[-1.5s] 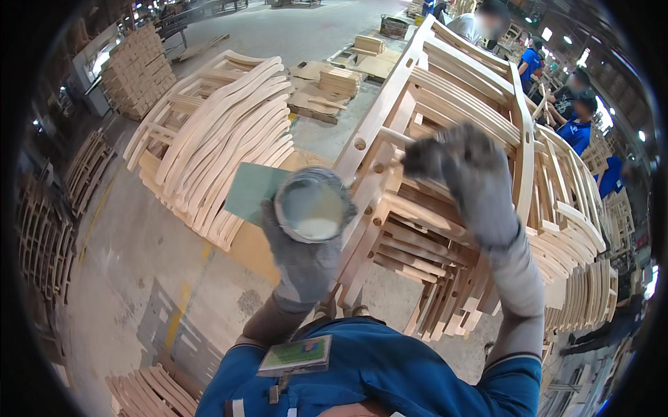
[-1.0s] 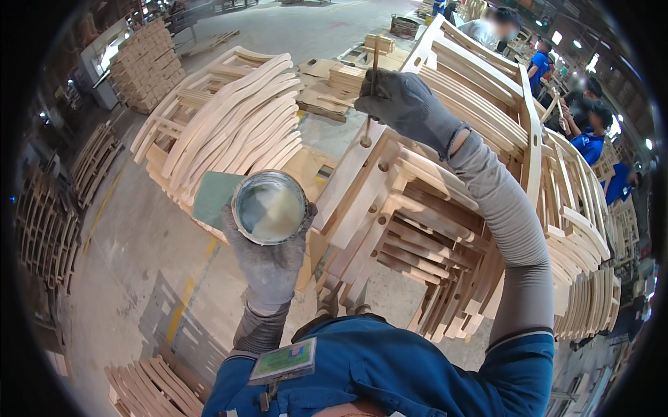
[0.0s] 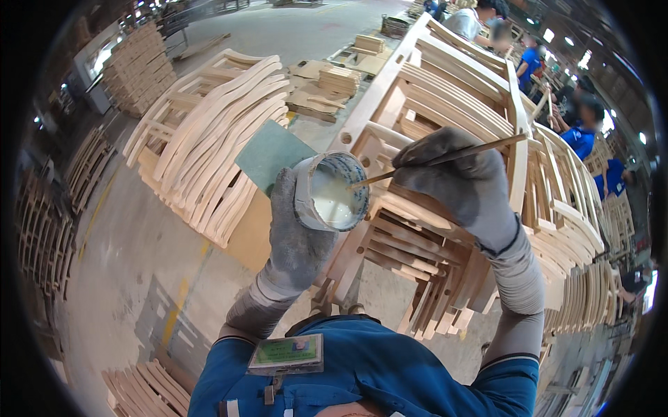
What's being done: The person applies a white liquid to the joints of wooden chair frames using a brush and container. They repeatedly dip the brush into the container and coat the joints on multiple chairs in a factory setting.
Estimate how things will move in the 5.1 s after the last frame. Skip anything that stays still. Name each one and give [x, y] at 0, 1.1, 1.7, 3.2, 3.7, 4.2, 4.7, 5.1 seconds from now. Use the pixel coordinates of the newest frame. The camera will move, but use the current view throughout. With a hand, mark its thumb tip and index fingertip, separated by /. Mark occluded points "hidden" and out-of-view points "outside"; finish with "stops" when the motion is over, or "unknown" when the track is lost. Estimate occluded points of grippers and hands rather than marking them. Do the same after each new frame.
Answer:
round glue container with green base sheet: [328, 192] [300, 146] [291, 146] [433, 197] [442, 181] [421, 186] [416, 187] [406, 193]
thin wooden glue brush: [438, 160] [435, 31] [426, 28] [496, 189] [541, 143] [538, 110] [532, 110] [542, 125]
left hand: [310, 198]/[307, 162] [266, 144]/[302, 130] [273, 154]/[282, 134] [402, 167]/[440, 169] [416, 156]/[448, 165] [388, 158]/[426, 165] [381, 160]/[417, 167] [371, 165]/[409, 170]
right hand: [406, 177]/[405, 163] [426, 21]/[430, 30] [410, 28]/[415, 34] [523, 181]/[510, 178] [556, 137]/[545, 136] [530, 101]/[538, 107] [522, 104]/[532, 108] [531, 125]/[535, 127]

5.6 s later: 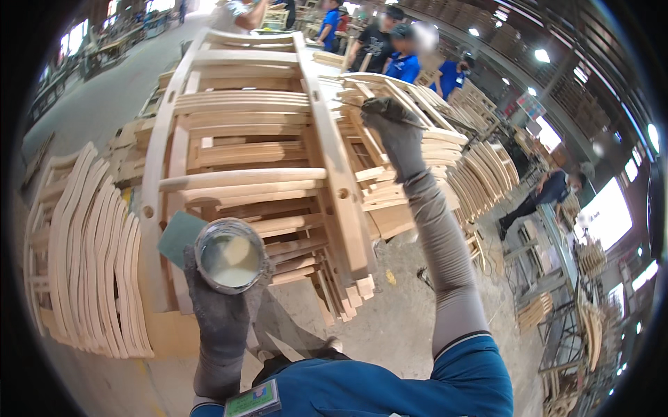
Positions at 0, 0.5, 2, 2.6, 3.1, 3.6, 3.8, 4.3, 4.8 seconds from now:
round glue container with green base sheet: [229, 255] [420, 250] [440, 137] [429, 131] [421, 131] [426, 124] [430, 123] [429, 119] [423, 111]
thin wooden glue brush: [384, 115] [476, 222] [469, 158] [447, 105] [432, 106] [442, 106] [459, 116] [464, 132] [442, 100]
left hand: [191, 255]/[221, 235] [398, 245]/[418, 230] [430, 130]/[432, 126] [434, 130]/[419, 123] [426, 138]/[417, 123] [433, 129]/[415, 115] [436, 133]/[423, 114] [430, 116]/[415, 108] [416, 106]/[416, 102]
right hand: [369, 115]/[369, 109] [485, 221]/[482, 218] [469, 162]/[473, 156] [446, 105]/[441, 106] [432, 110]/[429, 110] [441, 110]/[439, 110] [458, 116]/[456, 114] [467, 139]/[468, 134] [449, 98]/[443, 96]

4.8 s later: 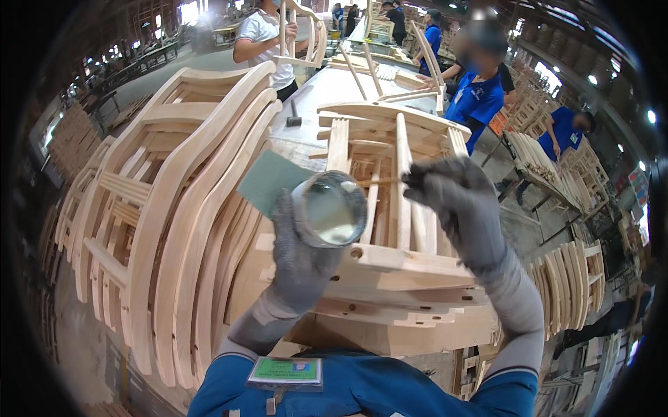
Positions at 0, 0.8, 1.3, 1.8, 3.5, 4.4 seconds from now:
round glue container with green base sheet: [328, 208] [283, 194] [280, 194] [288, 191] [375, 189] [292, 194]
thin wooden glue brush: [417, 178] [393, 75] [378, 75] [407, 73] [490, 112] [459, 101]
left hand: [280, 200]/[320, 181] [243, 187]/[273, 170] [237, 189]/[268, 170] [245, 187]/[275, 168] [349, 177]/[373, 166] [261, 197]/[285, 171]
right hand: [440, 177]/[432, 165] [385, 73]/[388, 77] [367, 76]/[372, 75] [397, 76]/[397, 74] [489, 100]/[486, 107] [453, 93]/[461, 94]

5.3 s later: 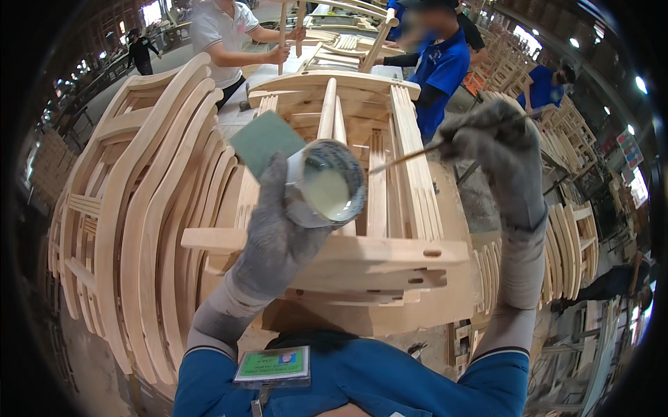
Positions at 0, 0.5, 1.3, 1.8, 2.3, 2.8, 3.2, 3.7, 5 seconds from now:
round glue container with green base sheet: [323, 183] [379, 227] [338, 218] [327, 217] [303, 220] [289, 222] [258, 238] [213, 276] outside
thin wooden glue brush: [454, 142] [465, 207] [484, 239] [485, 218] [487, 215] [487, 214] [518, 235] [485, 329] outside
left hand: [276, 160]/[319, 151] [333, 189]/[382, 190] [280, 186]/[339, 180] [272, 189]/[330, 179] [248, 199]/[299, 182] [243, 202]/[286, 188] [210, 215]/[256, 207] [175, 257]/[212, 247] outside/[193, 415]
right hand: [464, 136]/[463, 125] [501, 208]/[483, 197] [507, 230]/[499, 230] [456, 231]/[466, 225] [467, 211]/[476, 220] [463, 222]/[471, 220] [514, 238]/[512, 221] [512, 334]/[510, 328] outside

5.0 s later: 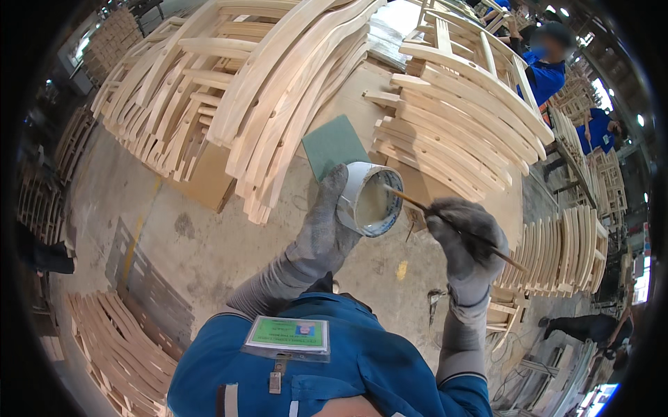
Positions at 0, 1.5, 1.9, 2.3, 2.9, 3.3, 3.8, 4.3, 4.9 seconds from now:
round glue container with green base sheet: [367, 198] [173, 126] [167, 120] [170, 116] [146, 105] [127, 112] [114, 120] [111, 120] [88, 145]
thin wooden glue brush: [452, 226] [253, 38] [280, 31] [269, 26] [154, 84] [125, 138] [122, 130] [148, 34] [158, 31]
left hand: [339, 169]/[369, 166] [157, 113]/[181, 103] [153, 112]/[171, 102] [154, 109]/[172, 99] [129, 114]/[151, 92] [110, 124]/[132, 103] [105, 133]/[115, 114] [100, 127]/[112, 108] [92, 138]/[91, 134]
right hand: [430, 226]/[446, 217] [258, 14]/[270, 21] [268, 28]/[280, 33] [255, 29]/[270, 34] [151, 83]/[160, 75] [118, 152]/[121, 152] [118, 132]/[128, 123] [146, 28]/[151, 26] [153, 38]/[159, 34]

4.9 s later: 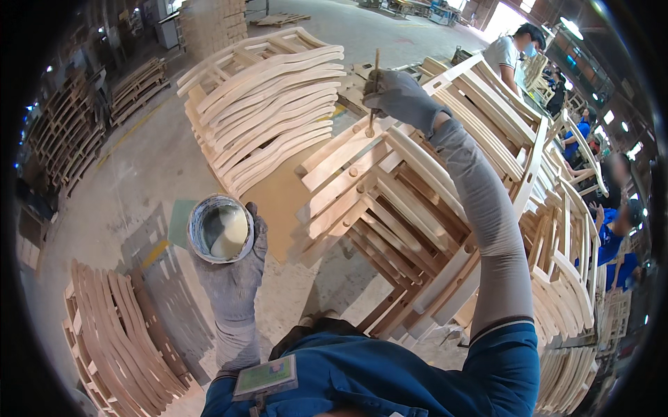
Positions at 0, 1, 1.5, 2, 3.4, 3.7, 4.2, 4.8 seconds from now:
round glue container with green base sheet: [220, 229] [255, 161] [351, 167] [374, 158] [298, 110] [304, 108] [372, 147] [424, 192]
thin wooden glue brush: [374, 92] [422, 101] [431, 188] [430, 157] [466, 68] [464, 82] [453, 155] [478, 209]
left hand: [236, 227]/[225, 206] [238, 166]/[252, 143] [323, 136]/[362, 140] [350, 132]/[387, 139] [271, 102]/[296, 101] [282, 102]/[303, 97] [347, 119]/[379, 124] [401, 158]/[430, 172]
right hand: [365, 98]/[371, 95] [436, 90]/[433, 86] [411, 197]/[419, 183] [458, 151]/[446, 148] [456, 65]/[459, 71] [455, 84]/[456, 82] [426, 162]/[438, 151] [503, 209]/[491, 205]

